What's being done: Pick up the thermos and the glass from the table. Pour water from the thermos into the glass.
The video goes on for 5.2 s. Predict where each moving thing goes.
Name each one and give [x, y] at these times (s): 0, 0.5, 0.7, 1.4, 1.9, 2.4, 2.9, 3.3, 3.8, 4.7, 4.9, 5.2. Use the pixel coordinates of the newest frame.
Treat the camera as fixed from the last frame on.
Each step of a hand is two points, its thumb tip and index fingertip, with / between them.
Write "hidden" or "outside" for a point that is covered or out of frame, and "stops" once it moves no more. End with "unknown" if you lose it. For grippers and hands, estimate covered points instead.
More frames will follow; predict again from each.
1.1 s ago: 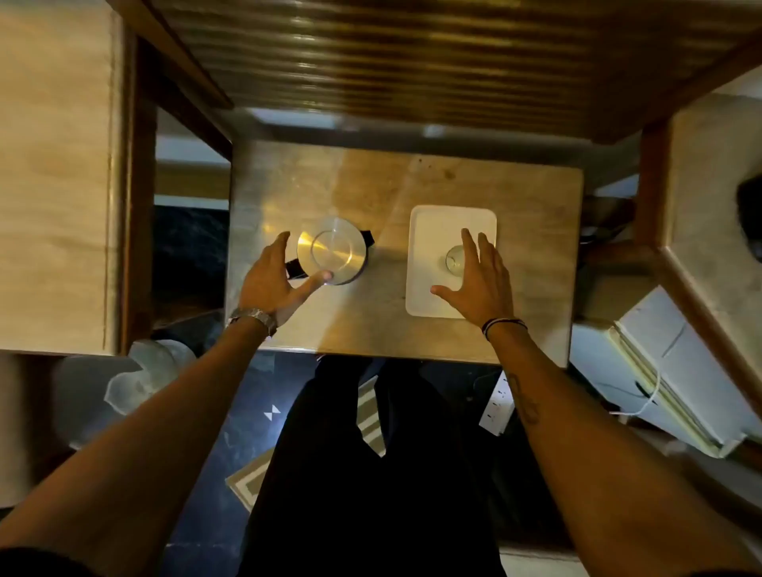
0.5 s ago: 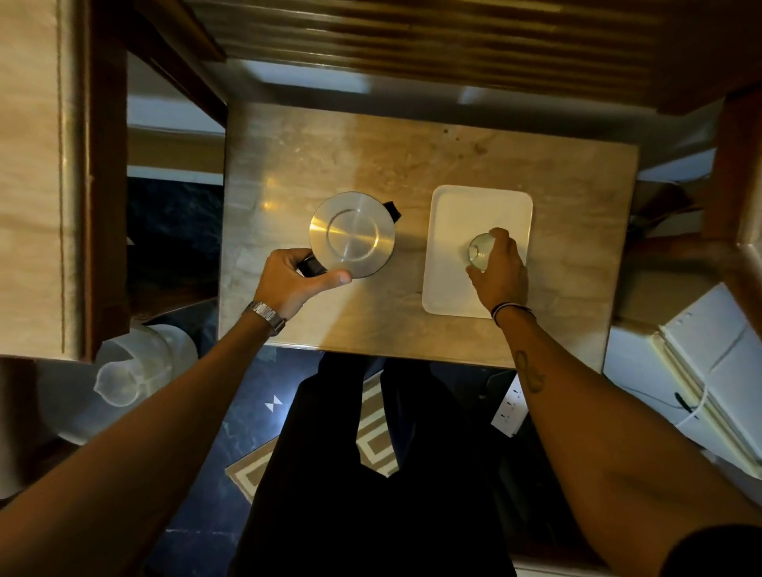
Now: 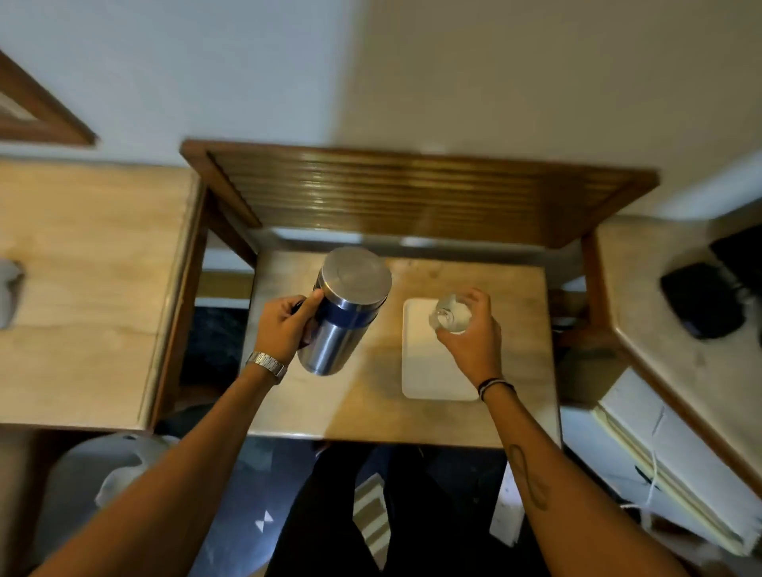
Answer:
steel thermos with blue band: [343, 312] outside hidden hidden hidden hidden hidden hidden hidden hidden hidden hidden
clear drinking glass: [450, 315] outside hidden hidden hidden hidden hidden hidden hidden hidden hidden hidden
left hand: [319, 287]/[311, 323] outside unknown
right hand: [437, 328]/[463, 292] outside unknown

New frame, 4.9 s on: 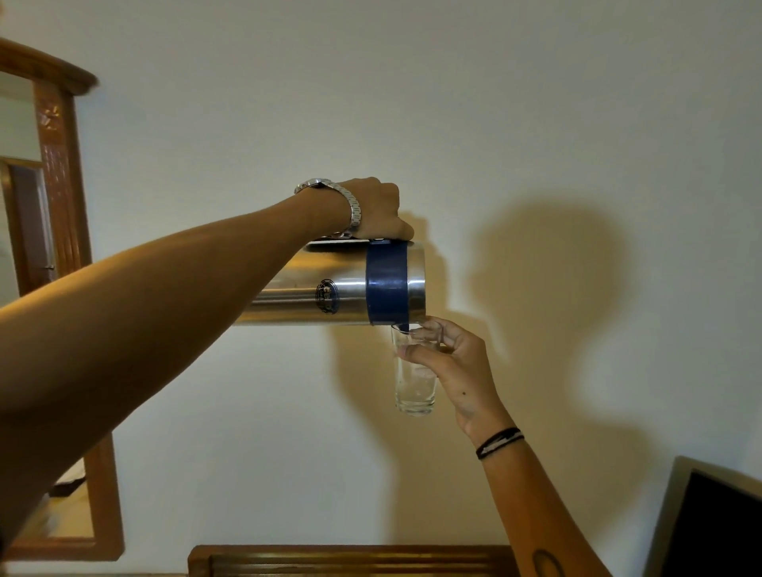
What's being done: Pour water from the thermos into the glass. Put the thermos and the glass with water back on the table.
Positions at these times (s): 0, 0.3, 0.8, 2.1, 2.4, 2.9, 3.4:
steel thermos with blue band: [329, 283] [322, 330] [319, 346] outside outside outside outside
clear drinking glass: [416, 370] [422, 362] [424, 342] outside outside outside outside
left hand: [407, 229]/[373, 222] [350, 240]/[321, 260] [275, 272]/[275, 284] outside outside outside outside
right hand: [399, 350]/[412, 323] [406, 346]/[423, 315] [413, 327]/[429, 304] outside/[416, 571] outside outside outside

